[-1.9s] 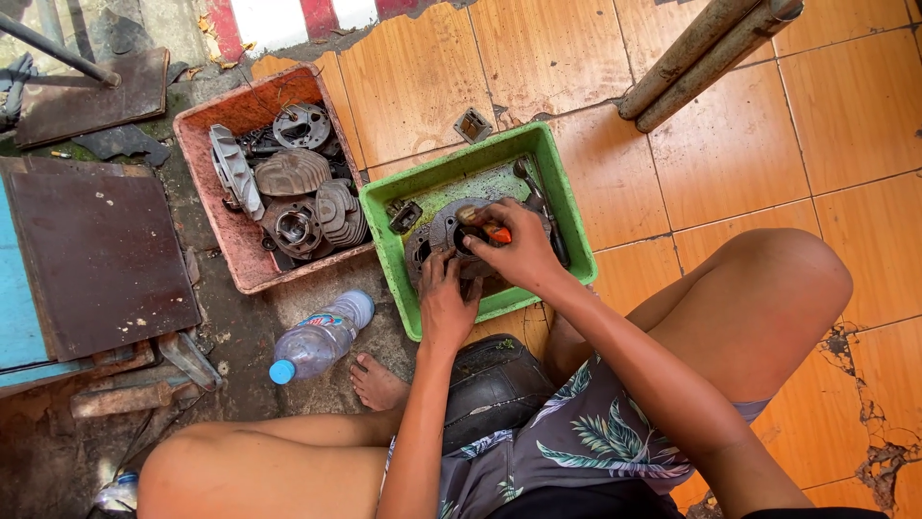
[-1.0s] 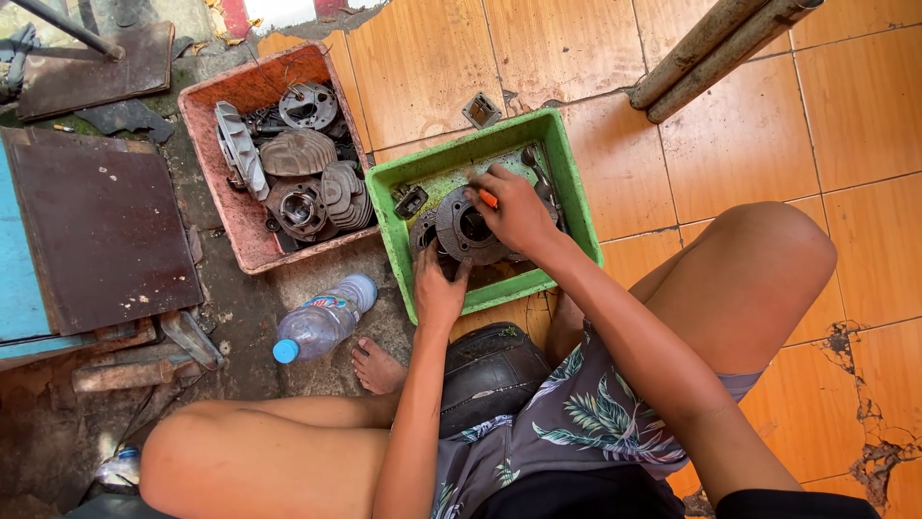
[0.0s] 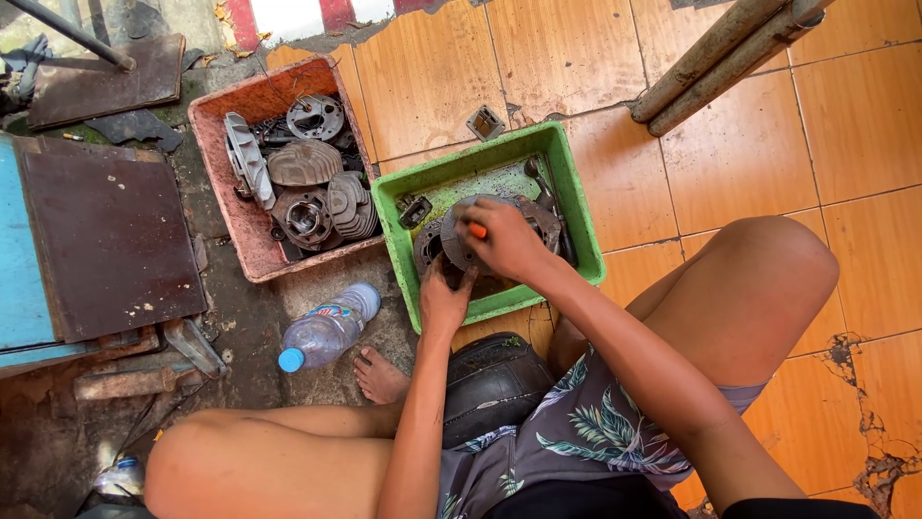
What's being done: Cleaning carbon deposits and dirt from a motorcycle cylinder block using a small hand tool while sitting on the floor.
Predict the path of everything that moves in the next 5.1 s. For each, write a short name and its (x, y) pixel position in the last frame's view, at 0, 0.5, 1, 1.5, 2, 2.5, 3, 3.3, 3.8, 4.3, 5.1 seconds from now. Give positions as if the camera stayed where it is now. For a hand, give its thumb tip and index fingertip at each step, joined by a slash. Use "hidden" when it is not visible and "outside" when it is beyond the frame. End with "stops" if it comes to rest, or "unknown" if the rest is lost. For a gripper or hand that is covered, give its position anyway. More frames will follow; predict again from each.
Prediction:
small brush with orange handle: (471, 226) (484, 210) (458, 255) (483, 208) (464, 234) (493, 199) (487, 210) (498, 223) (517, 250) (534, 239) (493, 290)
left hand: (473, 270)/(446, 256) (473, 267)/(445, 254) (473, 269)/(443, 255) (474, 269)/(446, 258) (475, 268)/(447, 259) (476, 269)/(448, 257) (475, 269)/(438, 250) (476, 274)/(438, 240) (474, 272)/(435, 245) (468, 268)/(430, 246) (448, 267)/(435, 248)
right hand: (460, 232)/(460, 226) (470, 215)/(467, 214) (448, 262)/(449, 262) (474, 207)/(473, 204) (448, 238)/(449, 238) (481, 202)/(489, 200) (472, 212)/(476, 219) (488, 234)/(493, 239) (505, 257)/(503, 258) (519, 247)/(518, 243) (482, 301)/(483, 302)

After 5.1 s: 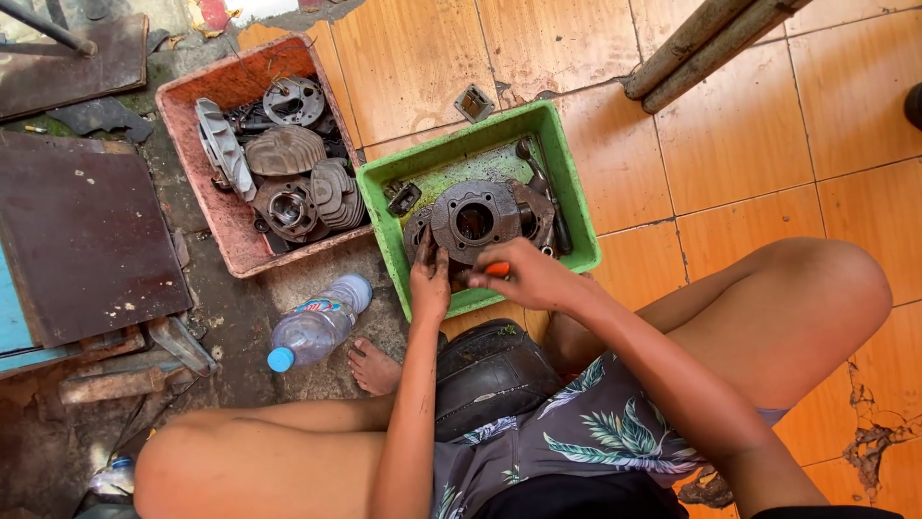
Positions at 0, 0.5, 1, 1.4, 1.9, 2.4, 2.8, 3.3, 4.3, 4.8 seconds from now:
small brush with orange handle: (487, 271) (466, 263) (465, 227) (467, 220) (477, 194) (472, 182) (466, 196) (480, 170) (461, 219) (487, 171)
left hand: (439, 247)/(424, 228) (433, 254)/(431, 234) (411, 253)/(420, 244) (447, 267)/(403, 244) (442, 256)/(417, 241) (431, 256)/(409, 233) (434, 265)/(407, 237) (460, 254)/(431, 237) (474, 263)/(436, 241) (473, 264)/(435, 241)
right hand: (475, 283)/(477, 284) (457, 276)/(452, 276) (451, 238)/(454, 240) (450, 227)/(454, 233) (461, 199)/(461, 203) (454, 186)/(460, 188) (450, 203)/(454, 208) (464, 174)/(469, 171) (448, 228)/(454, 238) (469, 173)/(472, 175)

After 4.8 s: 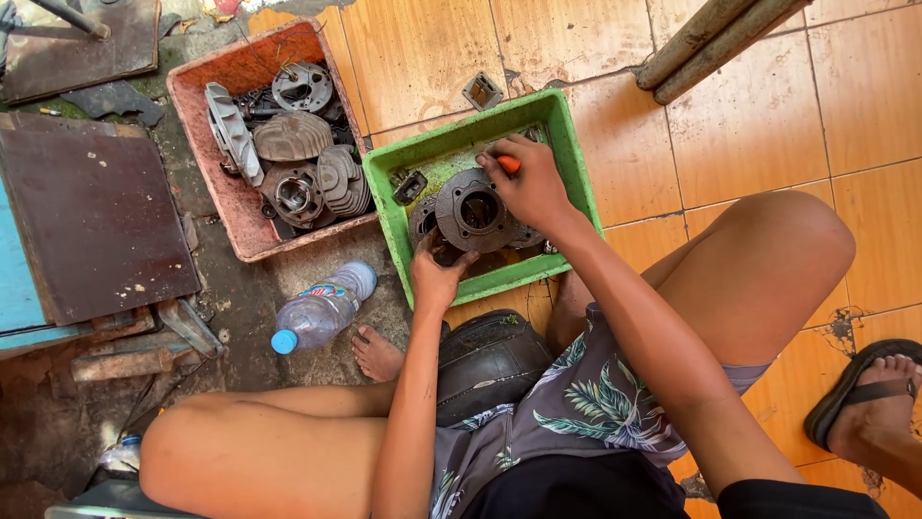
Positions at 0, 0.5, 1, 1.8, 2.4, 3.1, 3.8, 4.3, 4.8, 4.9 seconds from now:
small brush with orange handle: (500, 161) (539, 155) (538, 192) (541, 184) (551, 183) (562, 178) (554, 180) (545, 181) (539, 194) (550, 188)
left hand: (481, 256)/(444, 232) (479, 245)/(453, 203) (482, 251)/(476, 219) (490, 258)/(482, 217) stops
right hand: (482, 163)/(484, 165) (525, 153)/(526, 163) (525, 197)/(529, 210) (536, 180)/(540, 204) (543, 197)/(550, 219) (554, 169)/(550, 180) (545, 182)/(550, 182) (542, 183)/(553, 211) (532, 197)/(537, 210) (540, 182)/(543, 193)

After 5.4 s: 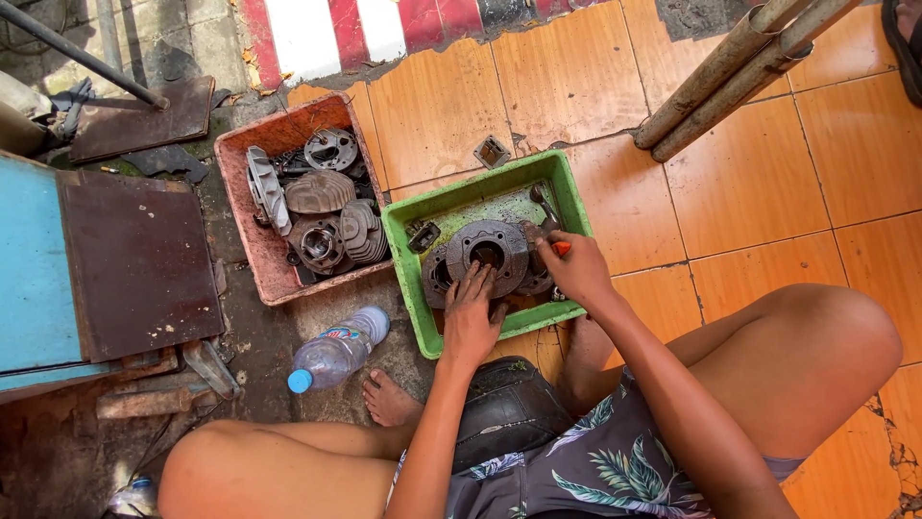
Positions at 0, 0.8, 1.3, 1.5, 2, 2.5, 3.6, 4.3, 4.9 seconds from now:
right hand: (543, 245)/(545, 250) (544, 235)/(546, 244) (545, 250)/(556, 270) (542, 230)/(542, 237) (549, 242)/(552, 259) (552, 242)/(562, 255) (560, 250)/(554, 251) (564, 244)/(556, 248) (547, 234)/(544, 249)

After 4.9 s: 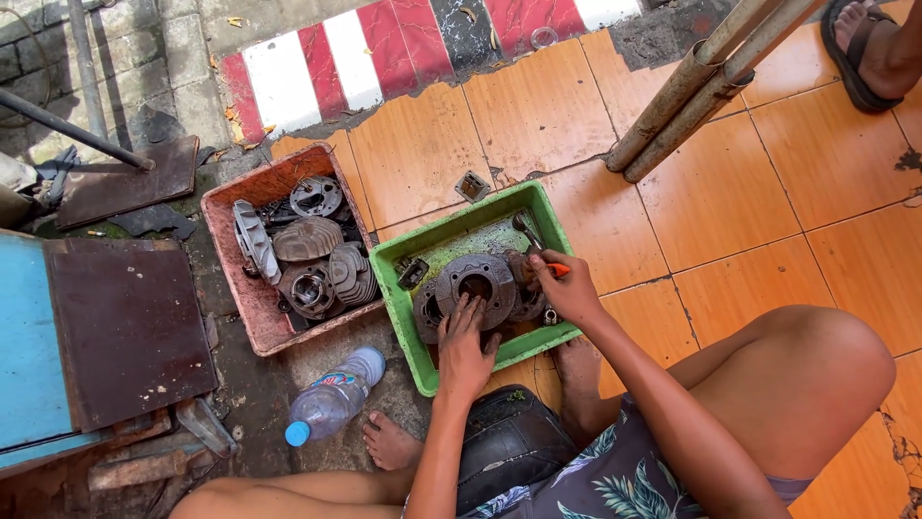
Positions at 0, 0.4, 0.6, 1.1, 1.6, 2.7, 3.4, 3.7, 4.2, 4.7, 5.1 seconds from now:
small brush with orange handle: (545, 267) (537, 263) (531, 259) (529, 244) (533, 244) (537, 271) (551, 262) (524, 272) (529, 284) (515, 291) (498, 298)
finned metal cylinder block: (475, 290) (475, 290) (474, 290) (472, 285) (471, 288) (470, 285) (463, 296) (464, 299) (472, 309) (473, 297) (477, 298)
left hand: (498, 336)/(485, 302) (497, 334)/(484, 301) (497, 334)/(483, 300) (494, 331)/(481, 298) (494, 334)/(481, 300) (491, 332)/(484, 298) (507, 290)/(474, 290) (508, 297)/(476, 293) (513, 305)/(479, 304) (492, 297)/(472, 301) (461, 299)/(467, 307)
right hand: (530, 259)/(528, 273) (528, 247)/(517, 242) (519, 248)/(530, 280) (541, 222)/(523, 205) (522, 241)/(521, 237) (530, 282)/(534, 312) (539, 251)/(548, 265) (522, 273)/(534, 264) (518, 282)/(527, 289) (496, 284)/(514, 294) (476, 294)/(494, 287)

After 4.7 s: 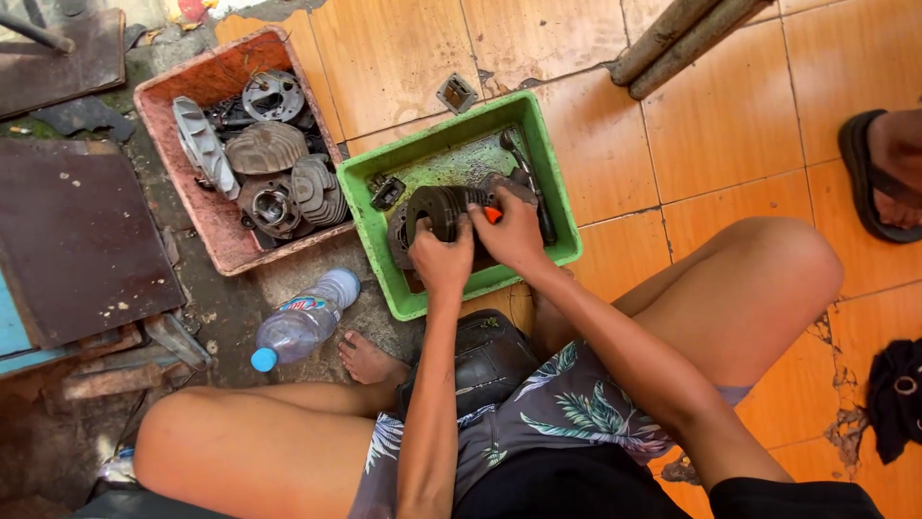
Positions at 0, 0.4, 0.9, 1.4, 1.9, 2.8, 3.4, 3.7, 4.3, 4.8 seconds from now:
small brush with orange handle: (493, 215) (473, 221) (468, 227) (472, 219) (481, 203) (478, 227) (465, 210) (452, 212) (434, 207) (423, 198)
finned metal cylinder block: (447, 219) (450, 219) (449, 226) (452, 226) (461, 228) (462, 225) (463, 233) stops
left hand: (467, 219)/(445, 223) (433, 218)/(438, 226) (437, 219)/(442, 223) (437, 220)/(441, 227) (437, 220)/(432, 229) (442, 216)/(436, 219) (440, 218)/(436, 221) (421, 218)/(441, 224) (454, 254)/(449, 239) (453, 249)/(448, 236)
right hand: (473, 207)/(491, 218) (450, 215)/(470, 208) (449, 219)/(467, 213) (448, 213)/(468, 208) (459, 205)/(481, 217) (477, 247)/(474, 240) (446, 217)/(453, 219) (448, 228)/(451, 218) (429, 220)/(445, 212) (414, 217)/(443, 210)

